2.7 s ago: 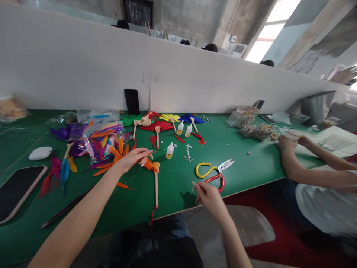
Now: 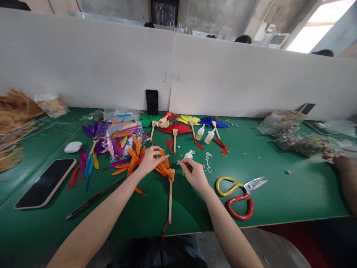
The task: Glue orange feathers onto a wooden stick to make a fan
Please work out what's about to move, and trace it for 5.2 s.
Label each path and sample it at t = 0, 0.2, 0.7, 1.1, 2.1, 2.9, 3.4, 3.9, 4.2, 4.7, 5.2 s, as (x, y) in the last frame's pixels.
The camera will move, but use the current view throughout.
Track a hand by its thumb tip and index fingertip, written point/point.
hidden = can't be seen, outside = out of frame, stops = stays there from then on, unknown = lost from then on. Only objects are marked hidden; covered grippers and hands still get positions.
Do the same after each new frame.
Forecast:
left hand: (168, 156)/(164, 161) (169, 158)/(166, 161) (169, 159)/(164, 164) (170, 161)/(164, 164) (166, 156)/(163, 157) (160, 150)/(161, 151) (147, 145)/(148, 143) (148, 149)/(148, 140) (154, 151)/(155, 148) (165, 156)/(164, 156) (162, 155)/(162, 155)
right hand: (181, 163)/(178, 166) (175, 177)/(174, 163) (167, 194)/(170, 167) (168, 195)/(169, 170) (167, 195)/(168, 168) (167, 195)/(169, 166) (172, 188)/(173, 165) (170, 192)/(168, 172) (172, 190)/(170, 170) (164, 205)/(172, 170) (164, 206)/(171, 169)

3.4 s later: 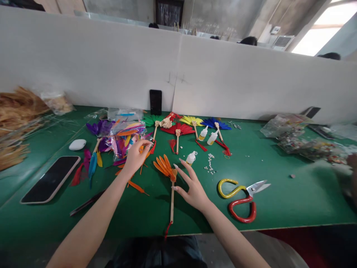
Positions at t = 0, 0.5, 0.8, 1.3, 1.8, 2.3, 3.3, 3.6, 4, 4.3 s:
left hand: (150, 144)/(152, 143) (151, 148)/(151, 140) (157, 151)/(158, 147) (168, 156)/(166, 156) (165, 155)/(165, 155) stops
right hand: (174, 188)/(176, 165) (172, 192)/(171, 172) (174, 190)/(173, 170) (166, 205)/(174, 170) (166, 206)/(174, 169) unknown

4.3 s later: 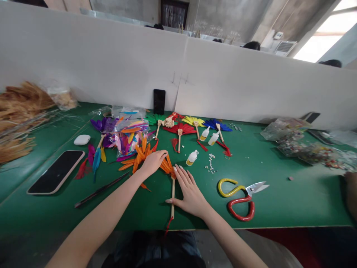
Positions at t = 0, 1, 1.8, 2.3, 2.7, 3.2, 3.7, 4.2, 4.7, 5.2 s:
orange feather: (143, 186) (143, 186) (143, 186) (143, 186) (141, 184) (162, 165) (178, 155) (175, 149) (174, 153) (173, 155)
left hand: (166, 154)/(169, 154) (166, 153)/(169, 153) (165, 151)/(166, 148) (142, 185)/(142, 175) (142, 184)/(139, 185) (159, 164)/(156, 167) (168, 161)/(168, 163) (175, 148)/(175, 145) (172, 145)/(169, 145) (175, 150)/(173, 150)

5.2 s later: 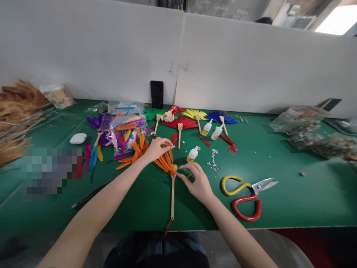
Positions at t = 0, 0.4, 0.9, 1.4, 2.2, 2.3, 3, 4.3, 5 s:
left hand: (174, 147)/(172, 147) (170, 144)/(170, 144) (171, 146)/(170, 146) (171, 146)/(170, 146) (171, 146)/(170, 147) (171, 146)/(170, 147) (167, 140)/(165, 142) (176, 151)/(175, 151) (176, 155)/(174, 154)
right hand: (181, 174)/(181, 170) (171, 185)/(176, 164) (170, 186)/(176, 161) (170, 186)/(176, 162) (170, 187)/(176, 161) (170, 187)/(175, 161) (169, 187)/(172, 162) (170, 187)/(179, 157) (170, 187)/(176, 160)

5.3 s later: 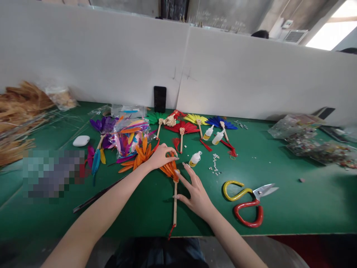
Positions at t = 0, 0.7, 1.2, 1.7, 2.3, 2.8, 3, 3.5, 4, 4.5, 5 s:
left hand: (178, 159)/(177, 156) (176, 154)/(176, 154) (171, 147)/(173, 148) (172, 153)/(172, 151) stops

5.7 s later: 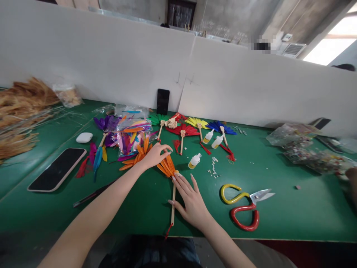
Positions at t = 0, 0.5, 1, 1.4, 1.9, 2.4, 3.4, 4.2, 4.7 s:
orange feather: hidden hidden hidden (134, 164) (133, 161) (142, 157) (177, 159) (176, 160) (175, 161)
left hand: (170, 153)/(172, 152) (169, 154)/(171, 154) (160, 142)/(163, 140) (139, 162)/(136, 163) (130, 169)/(127, 173) (153, 169)/(149, 169) (182, 158)/(174, 159) (180, 161)/(173, 161) (178, 159)/(173, 158)
right hand: (172, 201)/(172, 178) (172, 201)/(172, 178) (172, 200)/(173, 178) (183, 192)/(179, 182) (187, 183)/(183, 181) (174, 183)/(176, 186) (170, 197)/(183, 169) (170, 197)/(179, 171) unknown

